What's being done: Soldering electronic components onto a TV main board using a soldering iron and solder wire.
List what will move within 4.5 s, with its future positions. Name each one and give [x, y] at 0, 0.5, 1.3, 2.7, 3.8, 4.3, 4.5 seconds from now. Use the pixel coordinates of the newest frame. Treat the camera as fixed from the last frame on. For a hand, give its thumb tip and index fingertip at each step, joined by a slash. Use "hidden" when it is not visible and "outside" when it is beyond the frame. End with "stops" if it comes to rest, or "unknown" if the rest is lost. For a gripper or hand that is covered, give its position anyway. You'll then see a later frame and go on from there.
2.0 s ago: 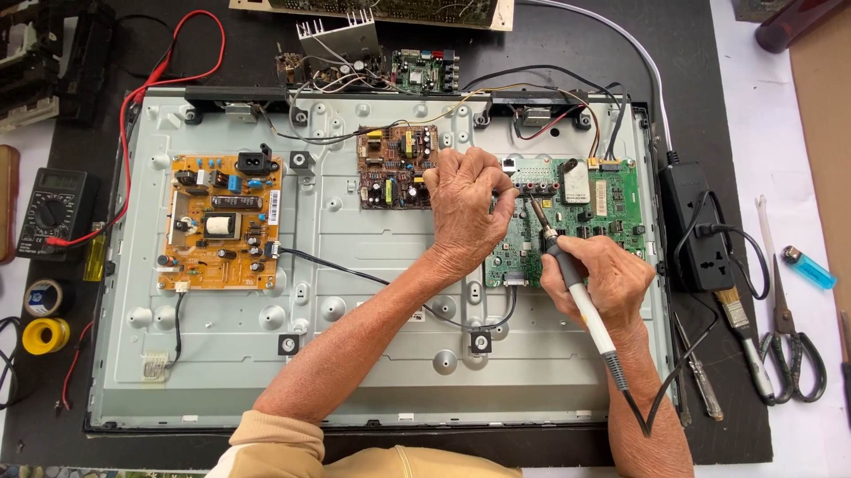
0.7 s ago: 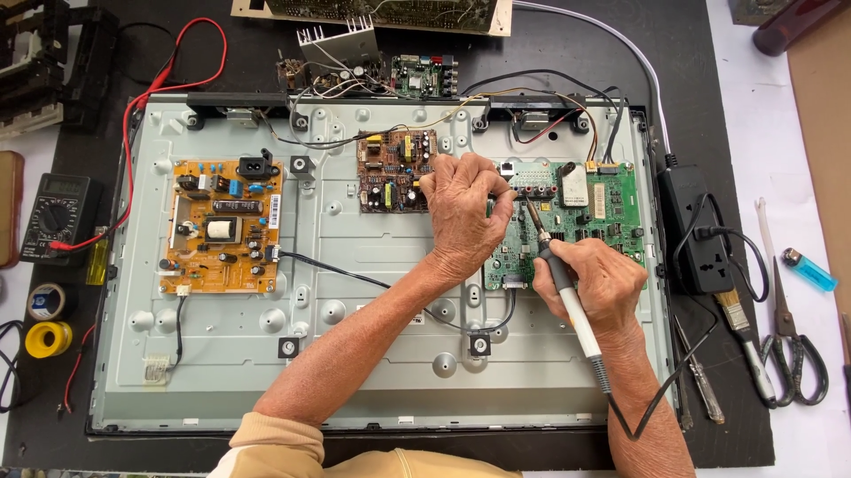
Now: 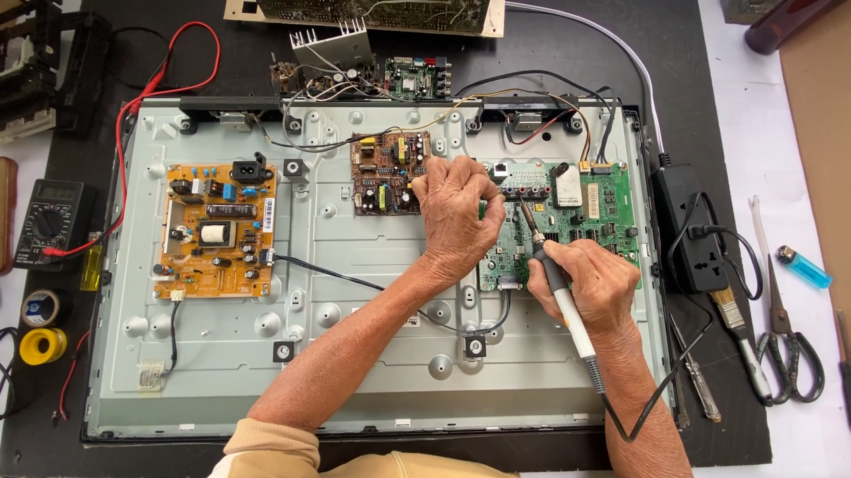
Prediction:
left hand: [496, 199]/[489, 204] [484, 200]/[482, 205] [482, 200]/[482, 202] [486, 196]/[485, 202] [487, 188]/[488, 199] [475, 186]/[481, 201] [475, 183]/[480, 200]
right hand: [537, 256]/[544, 245] [537, 257]/[544, 246] [531, 258]/[542, 245] [528, 257]/[536, 244] [525, 259]/[533, 246] [524, 263]/[528, 246] [518, 261]/[520, 245]

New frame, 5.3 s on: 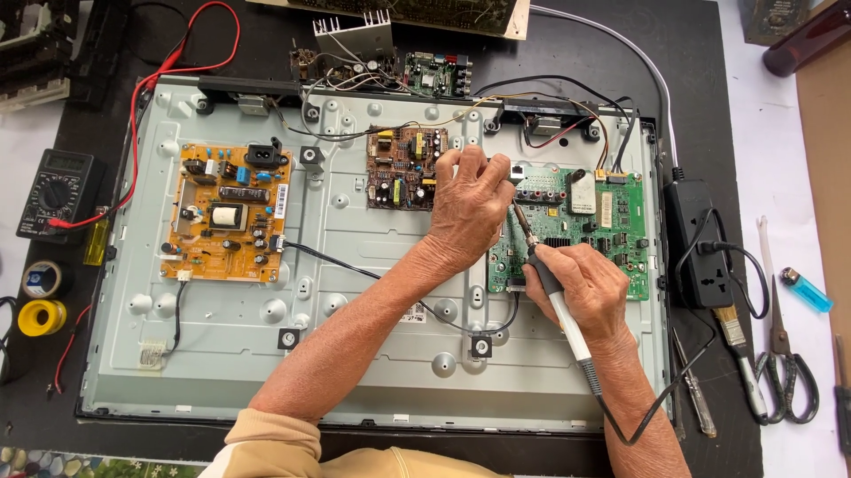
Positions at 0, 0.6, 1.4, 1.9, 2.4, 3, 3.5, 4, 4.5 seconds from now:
left hand: [493, 183]/[498, 199] [493, 188]/[497, 200] [497, 193]/[496, 203] [496, 195]/[492, 199] [494, 196]/[494, 199] stops

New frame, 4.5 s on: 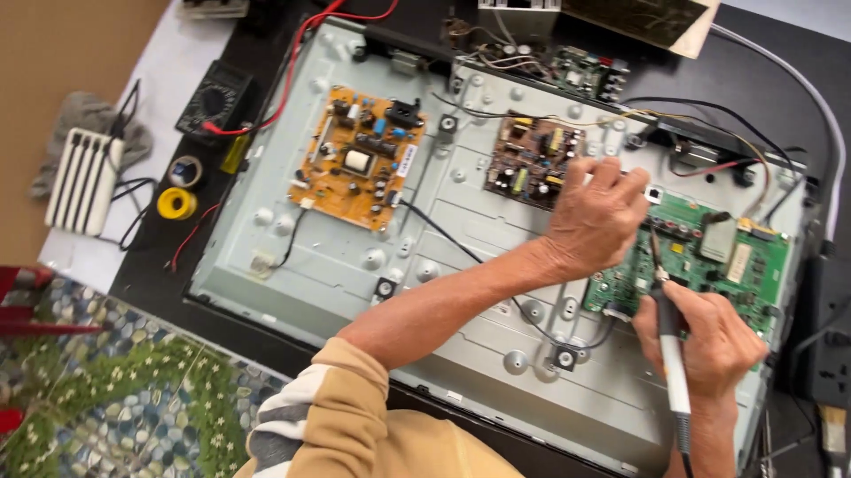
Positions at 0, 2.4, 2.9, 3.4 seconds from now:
soldering iron with white and gray handle: [670, 335] hidden [705, 330] [721, 327]
smartphone in brown case: hidden [207, 63] [216, 46] [220, 36]
left hand: [625, 217]/[630, 207] [190, 87]/[163, 74] [193, 80]/[144, 85] [199, 66]/[149, 99]

